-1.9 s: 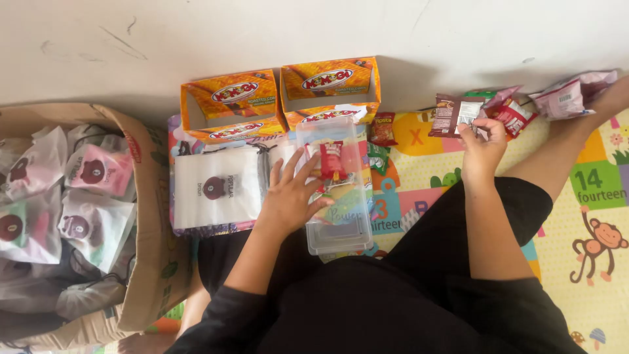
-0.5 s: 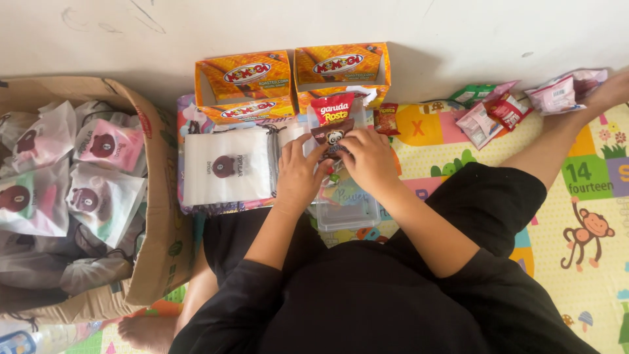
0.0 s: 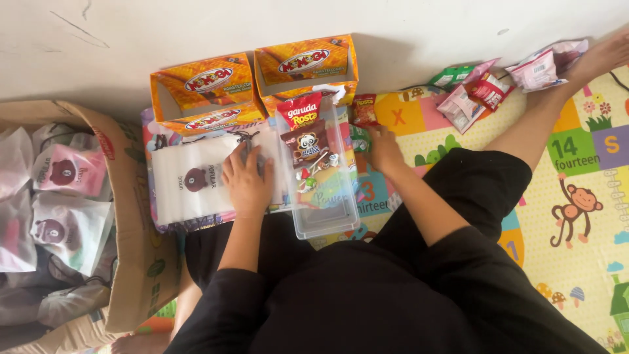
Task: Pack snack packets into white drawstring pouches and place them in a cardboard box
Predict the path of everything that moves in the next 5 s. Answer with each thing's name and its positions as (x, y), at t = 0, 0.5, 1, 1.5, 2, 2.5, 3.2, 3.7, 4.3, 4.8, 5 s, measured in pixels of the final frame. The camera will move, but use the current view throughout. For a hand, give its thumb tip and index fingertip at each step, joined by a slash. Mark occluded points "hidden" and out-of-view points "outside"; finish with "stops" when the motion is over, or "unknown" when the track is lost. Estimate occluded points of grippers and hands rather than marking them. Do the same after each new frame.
green snack packet: (360, 139) (366, 124) (411, 133) stops
pale pink snack packet: (460, 108) (460, 108) (465, 103) (437, 101) (419, 117) stops
green peanut snack packet: (451, 76) (451, 76) (451, 76) (451, 76) (451, 76) (441, 86) (388, 110) (383, 120) stops
red Garuda Rosta packet: (489, 90) (489, 90) (489, 90) (489, 90) (489, 90) (489, 90) (489, 90) (489, 90) (488, 79) (429, 30) (330, 35)
bright pink panda snack packet: (482, 70) (482, 70) (482, 70) (482, 70) (482, 70) (482, 70) (482, 70) (483, 71) (472, 95) (419, 68) (343, 65)
right hand: (365, 156)/(366, 129) (374, 140)/(375, 116) (427, 106)/(444, 97) (430, 111)/(450, 86) (427, 92)/(449, 74) (423, 86)/(452, 82) (393, 105)/(393, 87) (452, 84)/(465, 72) (468, 88)/(479, 84) (411, 70)/(428, 51) (341, 64)/(339, 50)

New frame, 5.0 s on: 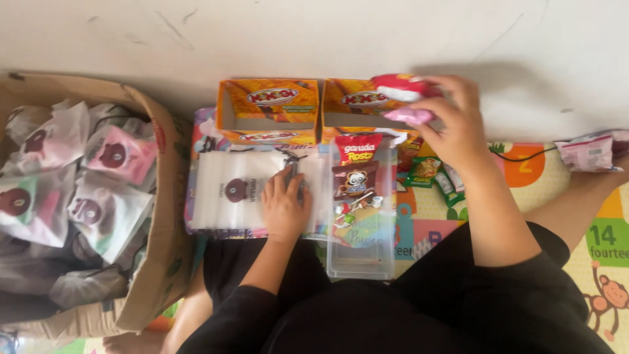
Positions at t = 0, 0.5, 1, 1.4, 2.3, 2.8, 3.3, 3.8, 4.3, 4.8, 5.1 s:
red Garuda Rosta packet: (358, 150) (358, 150) (358, 150) (358, 150) (358, 150) (358, 153) (369, 169) (363, 194) (331, 171) (330, 190) (314, 179)
red Garuda Rosta packet: (404, 88) (375, 99) (351, 109) stops
bright pink panda snack packet: (409, 116) (396, 118) (385, 119) stops
white drawstring pouch with bear print: (241, 190) (241, 190) (241, 190) (241, 190) (308, 190) (322, 195) (318, 193) (319, 181) (330, 183) (344, 209) (334, 192)
left hand: (305, 191)/(302, 179) (305, 190)/(302, 178) (305, 190)/(301, 177) (306, 185)/(291, 166) (349, 211)/(339, 209) (317, 206)/(319, 208) (320, 200)/(321, 180) (333, 204)/(332, 175) (364, 231)/(379, 210) (294, 189)/(258, 160) (319, 203)/(302, 182)
right hand: (409, 117)/(412, 104) (277, 117)/(279, 109) (269, 133)/(275, 115) (332, 173)/(329, 162) (343, 191)/(341, 184) (366, 164)/(359, 150) (377, 167)/(386, 155) (381, 193)/(399, 190) (362, 196)/(364, 194) (373, 198)/(372, 192) (367, 195)/(363, 186)

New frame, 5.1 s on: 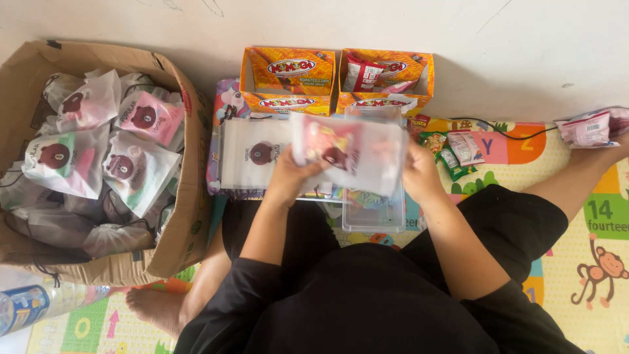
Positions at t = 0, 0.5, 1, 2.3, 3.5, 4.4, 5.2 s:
brown panda snack packet: (378, 137) (395, 126) (414, 115) (351, 169) hidden hidden hidden
red Garuda Rosta packet: (329, 144) (290, 133) (296, 135) (341, 144) hidden hidden hidden
white drawstring pouch with bear print: (348, 154) (315, 136) (320, 135) (352, 161) (324, 141) (354, 133) (348, 141)
left hand: (334, 164)/(318, 146) (306, 156)/(291, 137) (311, 151)/(296, 135) (350, 186)/(337, 149) (302, 166)/(304, 134) (338, 155)/(340, 137) (312, 119)/(317, 108)
right hand: (380, 155)/(377, 148) (373, 142)/(371, 131) (413, 120)/(453, 87) (366, 172)/(371, 162) (431, 142)/(443, 129) (386, 142)/(384, 118) (382, 141)/(372, 149)

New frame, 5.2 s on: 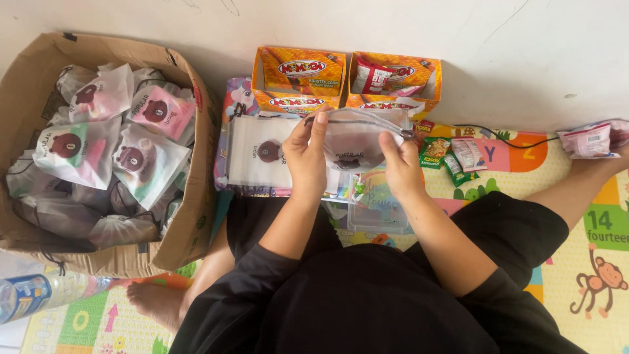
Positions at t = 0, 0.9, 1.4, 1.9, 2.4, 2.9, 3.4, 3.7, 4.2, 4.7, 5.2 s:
white drawstring pouch with bear print: (355, 141) (357, 146) (354, 153) (358, 166) (358, 160) (372, 155) (364, 163) (366, 163) (335, 181) (223, 154) (96, 147)
left hand: (322, 116)/(327, 107) (277, 123)/(293, 123) (269, 126)/(283, 128) (361, 205)/(340, 124) (359, 152)/(323, 127) (337, 155)/(337, 137) (327, 142)/(332, 145) (327, 142)/(328, 148) (309, 136)/(344, 141) (221, 180)/(218, 140) (82, 147)/(57, 146)
right hand: (388, 142)/(377, 150) (470, 118)/(447, 106) (449, 118)/(418, 113) (359, 162)/(366, 140) (399, 142)/(390, 115) (383, 164)/(386, 139) (421, 161)/(396, 146) (422, 153)/(397, 147) (360, 242)/(340, 224) (388, 207)/(376, 185) (379, 186)/(371, 183)

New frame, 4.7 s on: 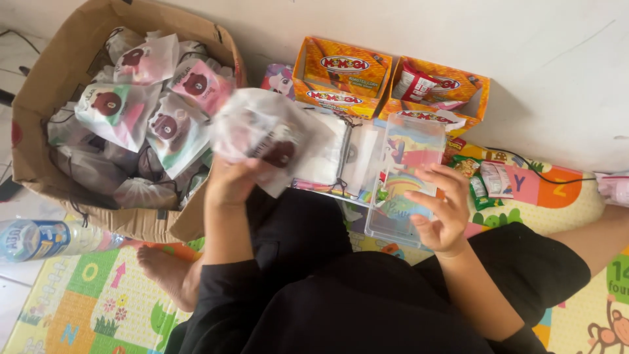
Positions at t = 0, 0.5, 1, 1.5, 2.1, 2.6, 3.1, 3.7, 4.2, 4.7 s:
red Garuda Rosta packet: (417, 85) (417, 85) (417, 85) (417, 85) (417, 85) (417, 85) (414, 86) (405, 160) (406, 168) (429, 149)
white drawstring pouch with bear print: (261, 138) (138, 110) (160, 106) stops
white drawstring pouch with bear print: (311, 148) (311, 148) (311, 148) (299, 143) (350, 146) (352, 150) (357, 156) stops
left hand: (255, 162)/(258, 122) (125, 108)/(100, 103) (110, 110)/(56, 95) (338, 158)/(329, 145) (370, 174)/(372, 173) (356, 161)/(357, 162) (357, 165)/(358, 168) (350, 161)/(351, 161) (355, 165)/(355, 166) (359, 162)/(358, 163)
right hand: (415, 219)/(406, 194) (408, 196)/(400, 191) (410, 193)/(404, 189) (405, 182)/(401, 179) (396, 178)/(402, 160) (423, 121)/(423, 113) (420, 80)/(424, 81) (396, 185)/(405, 186) (409, 166)/(409, 145) (437, 162)/(467, 129)

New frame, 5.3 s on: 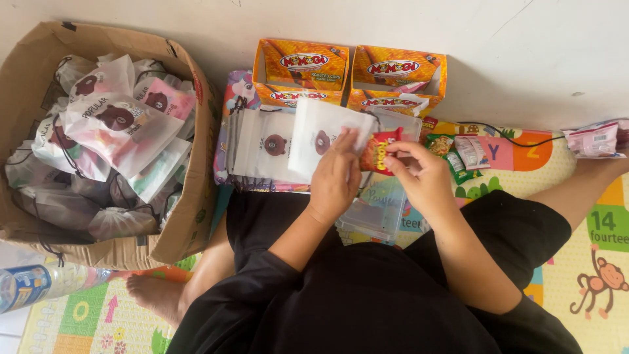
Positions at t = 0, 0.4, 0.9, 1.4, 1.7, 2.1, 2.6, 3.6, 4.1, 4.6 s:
red Garuda Rosta packet: (381, 151) (337, 145) (351, 148) (348, 147) (319, 135) (297, 127) (302, 127) (323, 134) (339, 134) (343, 134)
bright pink panda snack packet: (410, 88) (410, 88) (410, 88) (410, 88) (410, 88) (403, 85) (442, 100) (372, 153) (371, 156) (355, 163)
white drawstring pouch with bear print: (330, 141) (337, 147) (367, 161) (364, 163) (340, 146) (321, 138) (327, 134) (346, 148) (360, 147) (360, 150)
left hand: (358, 157)/(356, 160) (381, 180)/(376, 179) (317, 140)/(299, 113) (351, 175)/(329, 138) (333, 159)/(307, 136) (308, 149)/(288, 131) (315, 143)/(296, 134) (333, 154)/(313, 140) (350, 166)/(328, 137) (351, 172)/(331, 139)
right hand: (386, 159)/(387, 148) (374, 174)/(367, 168) (389, 179)/(379, 169) (387, 176)/(375, 161) (421, 114)/(411, 106) (416, 79)/(417, 81) (465, 95)/(460, 94) (394, 150)/(398, 143) (384, 155)/(394, 138) (371, 166)/(381, 148)

